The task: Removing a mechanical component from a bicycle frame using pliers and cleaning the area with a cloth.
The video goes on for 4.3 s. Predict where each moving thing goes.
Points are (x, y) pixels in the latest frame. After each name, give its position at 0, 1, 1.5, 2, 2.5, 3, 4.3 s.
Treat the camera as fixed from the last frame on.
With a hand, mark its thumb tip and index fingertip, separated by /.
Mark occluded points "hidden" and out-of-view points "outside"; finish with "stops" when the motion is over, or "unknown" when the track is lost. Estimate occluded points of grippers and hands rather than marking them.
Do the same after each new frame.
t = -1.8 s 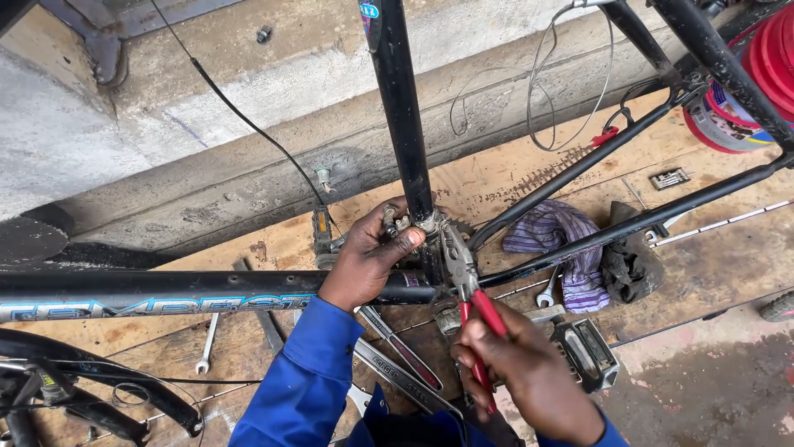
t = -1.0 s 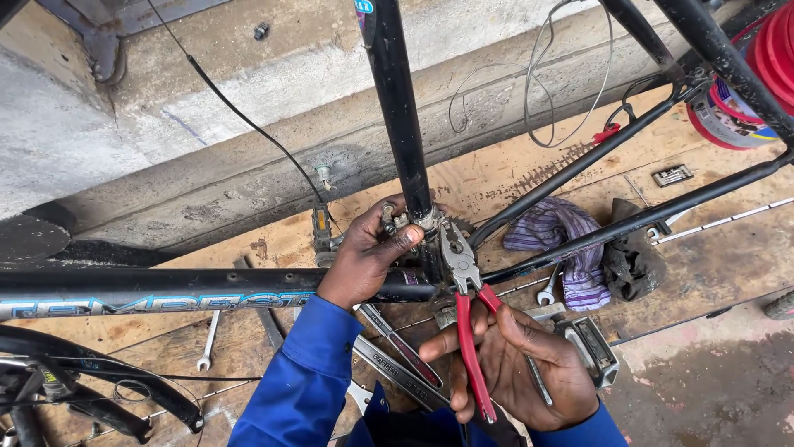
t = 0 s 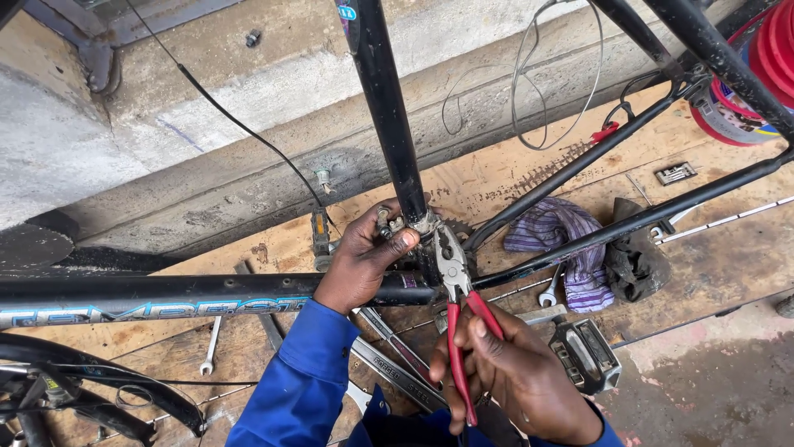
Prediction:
red-handled pliers: (459, 298) (472, 297) (504, 292) (511, 264) (526, 243) (516, 241) (512, 225)
left hand: (416, 234)/(419, 209) (417, 233)/(422, 205) (422, 231)/(415, 207) (432, 244)/(416, 214) (438, 238)/(410, 206) (442, 230)/(417, 211) (439, 243)/(425, 236)
right hand: (474, 323)/(458, 347) (485, 326)/(466, 342) (513, 328)/(494, 321) (521, 302)/(504, 294) (548, 271)/(521, 273) (540, 263)/(522, 275) (569, 258)/(537, 224)

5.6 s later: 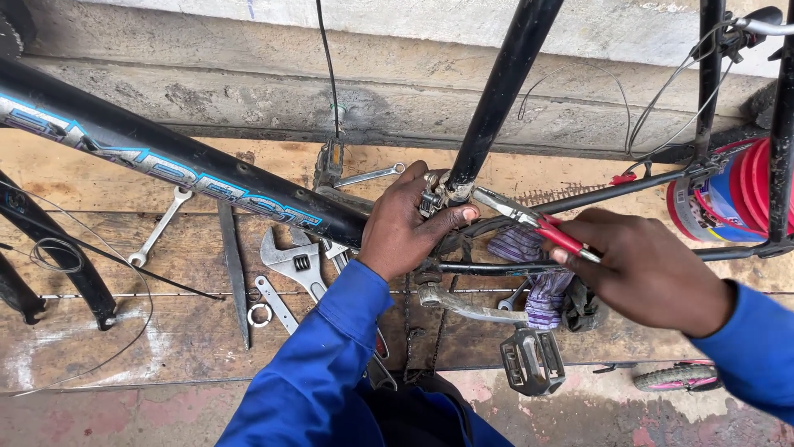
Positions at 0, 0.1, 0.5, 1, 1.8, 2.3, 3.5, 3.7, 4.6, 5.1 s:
red-handled pliers: (538, 223) (539, 225) (537, 223) (537, 221) (541, 232) (541, 237) (539, 233) (532, 225) (569, 300) (545, 290)
left hand: (473, 210)/(454, 205) (474, 210)/(462, 195) (473, 209)/(465, 192) (472, 209)/(465, 190) (473, 212)/(463, 193) (470, 211)/(463, 191) (473, 211)/(465, 189) stops
right hand: (562, 259)/(540, 228) (558, 257)/(538, 255) (550, 256)/(530, 254) (575, 255)/(538, 253) (557, 258)/(532, 267) (563, 253)/(533, 279) (557, 249)/(538, 276) (567, 260)/(554, 249) (589, 335)/(565, 325) (543, 308)/(545, 313)

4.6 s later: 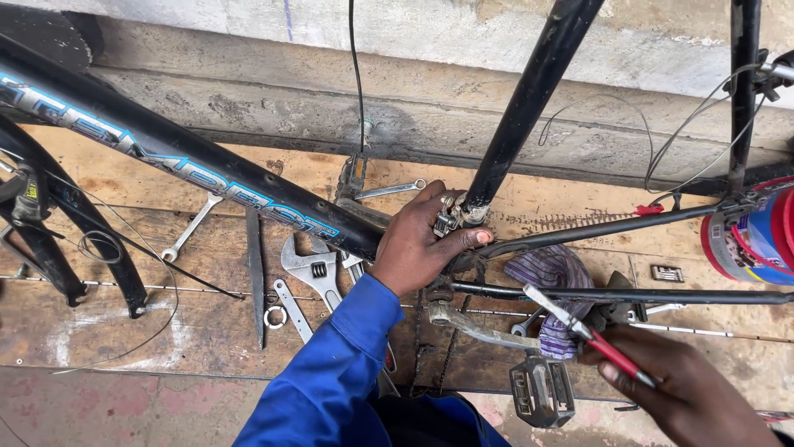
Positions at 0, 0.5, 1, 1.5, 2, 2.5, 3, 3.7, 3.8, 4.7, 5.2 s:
red-handled pliers: (587, 333) (568, 320) (520, 275) hidden hidden hidden hidden hidden hidden (558, 313) (558, 313)
left hand: (488, 235)/(481, 211) (494, 232)/(485, 206) (494, 233)/(475, 197) (500, 230)/(484, 205) (505, 233)/(485, 199) (496, 232)/(482, 200) (500, 231)/(486, 200) (453, 230)/(451, 194) (463, 209)/(467, 196) (461, 195)/(471, 180) (462, 208)/(466, 189)
right hand: (606, 372)/(581, 359) (560, 338)/(562, 343) (538, 324)/(528, 313) (507, 212)/(498, 232) (505, 213)/(501, 224) (498, 215)/(501, 213) (493, 220)/(497, 209) (487, 239)/(497, 235) (484, 239)/(496, 232) (469, 227)/(486, 236) (483, 220)/(488, 238)

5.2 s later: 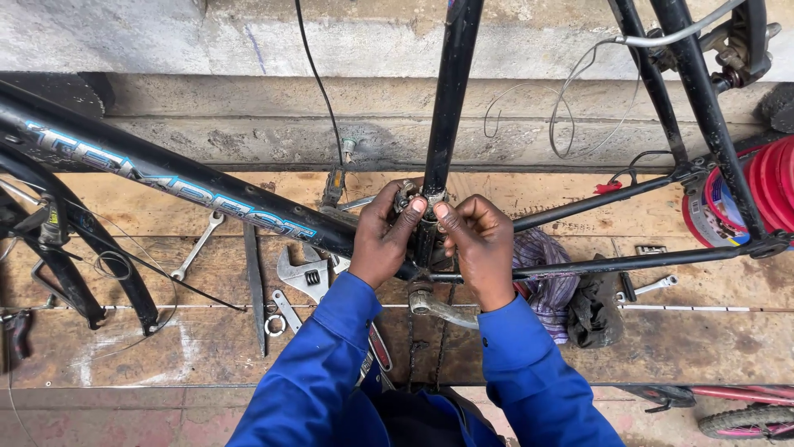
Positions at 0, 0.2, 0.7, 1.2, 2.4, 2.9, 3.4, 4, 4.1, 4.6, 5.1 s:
metal front derailleur with ring clamp: (419, 206) (420, 204) (418, 204) (419, 213) (416, 217) (417, 217) (418, 217) (418, 222) (419, 220) (413, 221) (380, 194)
left hand: (419, 199)/(424, 183) (418, 201)/(422, 181) (417, 200)/(424, 187) (423, 217)/(424, 179) (394, 207)/(413, 213) (412, 219)/(422, 185) (405, 217)/(416, 185) (397, 214)/(423, 201) (397, 215)/(421, 194) (417, 226)/(418, 187) (370, 177)/(387, 180)
right hand: (442, 209)/(448, 225) (446, 202)/(446, 199) (555, 136)/(547, 141) (447, 213)/(439, 225) (442, 213)/(449, 212) (446, 216)/(447, 212) (456, 227)/(453, 216) (460, 237)/(441, 228) (457, 231)/(442, 228) (454, 235)/(445, 229) (455, 226)/(447, 219)

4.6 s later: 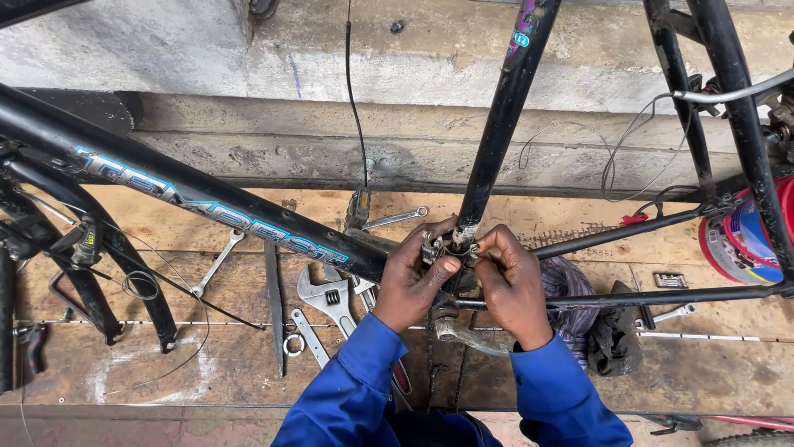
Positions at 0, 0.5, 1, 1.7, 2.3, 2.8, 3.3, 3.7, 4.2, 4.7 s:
metal front derailleur with ring clamp: (447, 247) (431, 228) (419, 319) (461, 416) (381, 440) (333, 443) outside outside outside outside
left hand: (456, 255)/(455, 216) (422, 211)/(437, 214) (419, 321)/(424, 316) outside/(483, 395) outside/(386, 382) (283, 429)/(345, 407) outside/(426, 433) outside/(446, 431) outside/(460, 435) outside/(449, 436)
right hand: (484, 261)/(476, 255) (484, 251)/(476, 244) (493, 305)/(475, 308) (494, 385)/(490, 403) (422, 398)/(416, 405) (363, 414)/(364, 411) (481, 396)/(460, 373) (477, 436)/(483, 423) (496, 427)/(496, 414) (477, 420)/(478, 412)

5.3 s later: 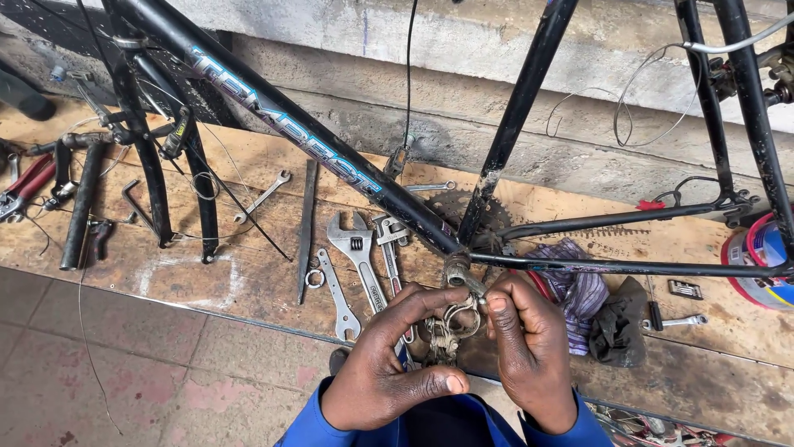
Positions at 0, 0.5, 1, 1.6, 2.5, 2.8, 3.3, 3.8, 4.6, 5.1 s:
metal front derailleur with ring clamp: (454, 324) (451, 325) (449, 328) (448, 333) (431, 326) (354, 353) outside outside outside outside
left hand: (464, 380)/(466, 291) (464, 384)/(460, 292) (463, 382)/(459, 292) (458, 387)/(458, 301) (437, 361)/(439, 298) (334, 411)/(348, 330) outside outside outside outside
right hand: (495, 295)/(488, 323) (496, 304)/(479, 314) (485, 297)/(484, 324) (480, 300)/(479, 327) (464, 297)/(465, 318) (391, 295)/(405, 327) outside outside outside outside

